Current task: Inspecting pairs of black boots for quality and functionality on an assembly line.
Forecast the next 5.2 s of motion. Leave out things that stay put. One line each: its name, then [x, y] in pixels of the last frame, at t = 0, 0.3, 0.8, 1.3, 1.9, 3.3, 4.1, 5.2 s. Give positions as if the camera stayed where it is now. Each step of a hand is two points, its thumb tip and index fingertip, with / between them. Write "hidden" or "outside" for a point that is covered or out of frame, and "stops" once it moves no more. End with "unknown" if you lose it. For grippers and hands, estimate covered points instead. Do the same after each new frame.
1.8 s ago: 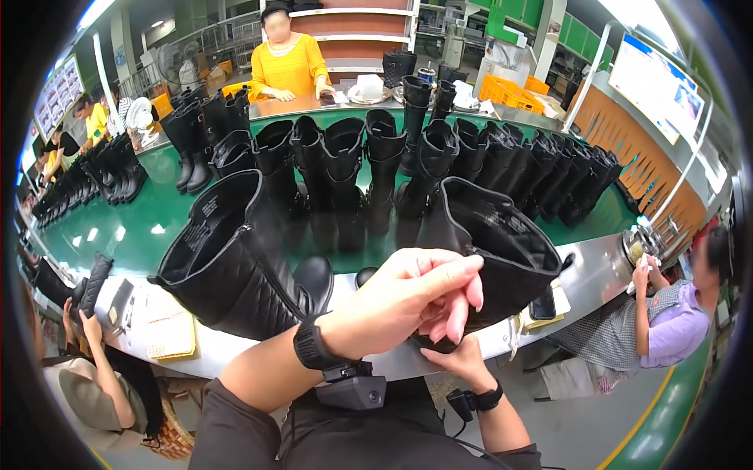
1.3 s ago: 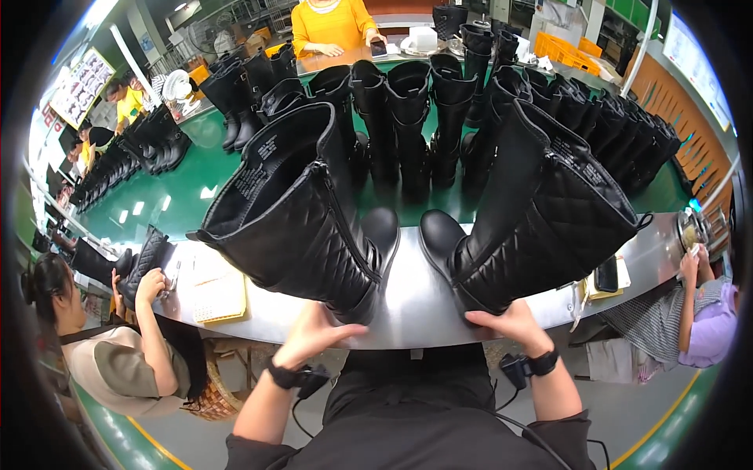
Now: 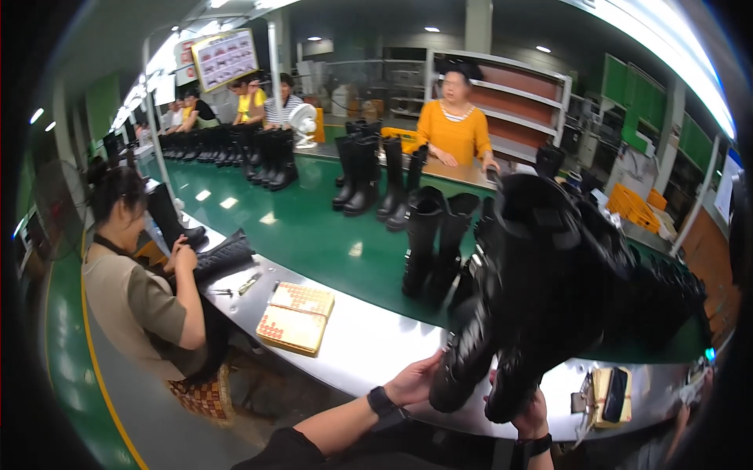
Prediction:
tall black quilted boot: [500, 294] [488, 276] [489, 278] [488, 281] [482, 276] [475, 291] [461, 279] [428, 263]
tall black quilted boot: [553, 317] [548, 291] [543, 290] [545, 290] [547, 286] [493, 343] [485, 342] [437, 346]
black smartphone: [614, 395] [614, 395] [614, 395] [614, 395] [614, 395] [614, 395] [558, 389] [549, 399]
left hand: [435, 351]/[461, 351] [430, 342]/[456, 342] [430, 343]/[453, 341] [430, 343]/[451, 340] [428, 341]/[439, 329] [438, 349]/[462, 362] [431, 355]/[447, 367] [412, 376]/[427, 387]
right hand: [533, 375]/[506, 366] [546, 379]/[529, 364] [541, 375]/[524, 364] [545, 373]/[527, 363] [546, 374]/[531, 363] [561, 393]/[580, 379] [544, 413]/[576, 388] [625, 397]/[625, 400]

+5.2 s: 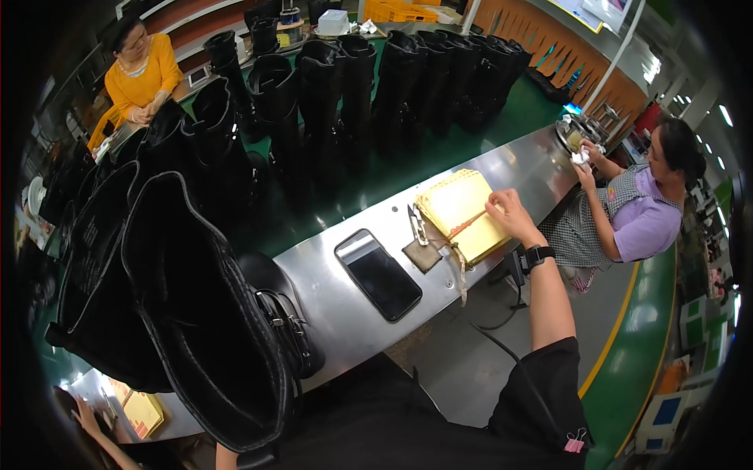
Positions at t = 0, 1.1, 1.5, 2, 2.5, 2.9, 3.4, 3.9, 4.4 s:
tall black quilted boot: [104, 294] [77, 290] [90, 297] [126, 299] [217, 276] [221, 274] [221, 292] [124, 414] [132, 423]
tall black quilted boot: [218, 317] [212, 329] [230, 321] [244, 310] [322, 268] [321, 268] [327, 277] [205, 385] hidden
small red round sticker: hidden hidden hidden hidden hidden hidden hidden [247, 357] [179, 326]
left hand: [227, 366]/[250, 359] [224, 370]/[248, 361] [221, 362]/[246, 353] [222, 351]/[248, 341] [223, 338]/[252, 329] [216, 330]/[247, 316] [221, 328]/[257, 314] [216, 415]/[188, 352] [277, 379]/[191, 345]
right hand: [489, 204]/[492, 205] [496, 204]/[500, 201] [495, 206]/[501, 202] [493, 206]/[498, 202] [499, 199]/[503, 203] [306, 154]/[320, 138] [87, 302]/[80, 269] [320, 416]/[294, 380] [207, 454]/[143, 397]

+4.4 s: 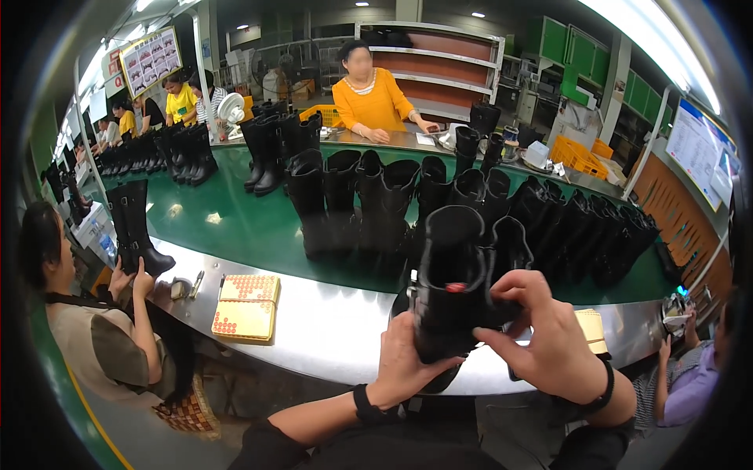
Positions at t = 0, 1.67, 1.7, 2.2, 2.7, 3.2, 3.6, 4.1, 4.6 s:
tall black quilted boot: [447, 300] [391, 137] [391, 137] [370, 131] stops
tall black quilted boot: [508, 264] [410, 111] [410, 111] [401, 133] stops
small red round sticker: [455, 287] [398, 117] [398, 118] [369, 113] stops
tall black quilted boot: [465, 150] [465, 150] [465, 151] [471, 156] [473, 137] [491, 69] [423, 300] [389, 295] [372, 301]
tall black quilted boot: [492, 153] [492, 153] [492, 153] [503, 169] [486, 150] [500, 119] [467, 313] [472, 305] [475, 310]
left hand: [457, 362]/[424, 306] [331, 302]/[337, 304] [332, 302]/[337, 305] [337, 307]/[342, 309] [340, 305]/[345, 307] [335, 290]/[341, 293] [414, 368]/[388, 271] [400, 341]/[380, 284] [397, 342]/[396, 326]
right hand: [482, 343]/[501, 286] [399, 143]/[407, 125] [403, 141]/[409, 123] [455, 155]/[474, 145] [492, 101]/[506, 111] outside [442, 292]/[457, 267] [445, 370]/[493, 306] [438, 365]/[449, 341]

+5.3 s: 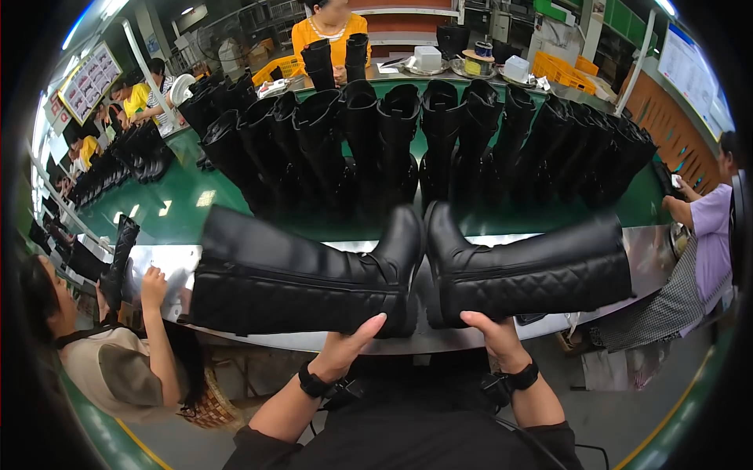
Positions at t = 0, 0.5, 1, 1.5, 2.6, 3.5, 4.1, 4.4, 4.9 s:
tall black quilted boot: [312, 280] [323, 270] [414, 297] [452, 272] [389, 187] [463, 280] outside outside [385, 77]
tall black quilted boot: [524, 273] [531, 272] [487, 291] [543, 245] [468, 181] [540, 320] [434, 90] [418, 12] [419, 79]
left hand: [380, 317]/[378, 294] [372, 302]/[393, 285] [376, 269]/[370, 235] [373, 263]/[407, 262] [361, 269]/[375, 254] [389, 281]/[416, 276] [363, 248]/[393, 250] [335, 250]/[357, 247] [325, 255]/[342, 253]
right hand: [463, 315]/[464, 289] [481, 316]/[476, 319] [474, 277]/[473, 244] [480, 274]/[452, 264] [486, 265]/[467, 255] [593, 297]/[608, 274] outside outside [411, 71]/[423, 63]

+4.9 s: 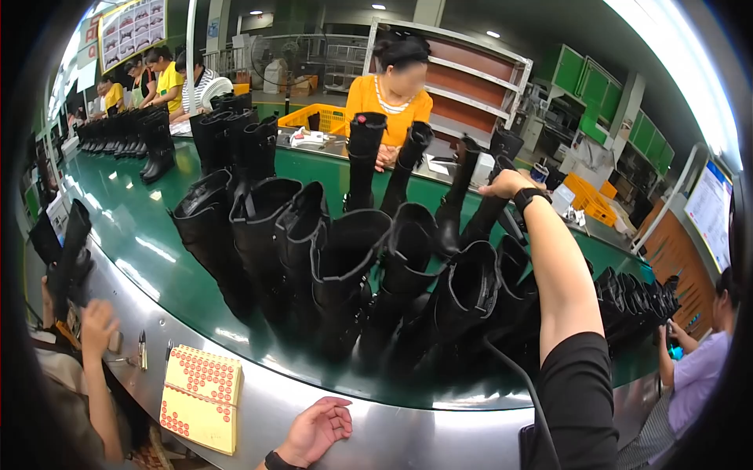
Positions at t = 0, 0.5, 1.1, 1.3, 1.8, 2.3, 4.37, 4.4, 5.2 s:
tall black quilted boot: [454, 197] [465, 185] stops
tall black quilted boot: [487, 209] [506, 201] stops
tall black quilted boot: [301, 264] [301, 264] [301, 264] [301, 264] [292, 248] [257, 288] hidden outside [365, 468]
tall black quilted boot: [345, 288] [345, 288] [345, 288] [345, 288] [332, 269] [304, 297] [538, 438] [538, 438] [554, 457]
left hand: [327, 403]/[349, 406] [328, 397]/[346, 401] [358, 391]/[359, 386] [337, 354]/[330, 342] [341, 290]/[315, 260] [308, 291]/[291, 284] outside outside outside/[379, 469]
right hand: [478, 193]/[491, 186] [523, 151]/[526, 137] [508, 468]/[513, 460] outside outside outside outside/[500, 465] outside/[509, 461] [394, 469]/outside

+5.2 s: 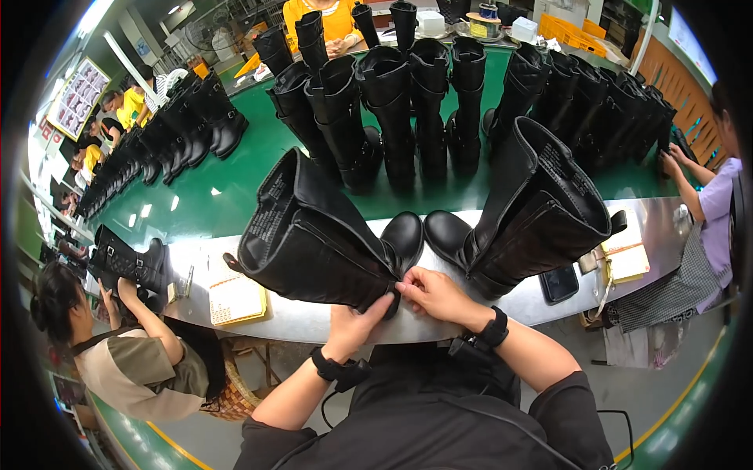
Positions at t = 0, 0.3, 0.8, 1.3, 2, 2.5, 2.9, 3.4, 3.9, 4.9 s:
tall black quilted boot: [324, 241] [348, 244] [344, 245] [351, 244] [351, 244] [351, 244] [333, 259] [457, 305] [462, 158] [407, 151]
tall black quilted boot: [529, 217] [529, 217] [529, 217] [532, 216] [535, 215] [531, 213] [546, 243] [533, 291] [542, 183] [497, 150]
left hand: [383, 296]/[379, 282] [398, 305]/[386, 284] [382, 324]/[366, 320] [471, 278]/[465, 274] [492, 246]/[497, 270] [389, 338]/[360, 325] [416, 280]/[410, 262] [411, 267]/[404, 219] [401, 242]/[439, 230] [385, 243]/[412, 226]
right hand: [401, 286]/[409, 291] [396, 264]/[403, 287] [543, 292]/[610, 244] [487, 295]/[493, 270] [490, 292]/[496, 270] [486, 291]/[487, 256] [473, 286]/[472, 266] [516, 257]/[518, 208] [523, 235]/[479, 235] [531, 241]/[501, 227]

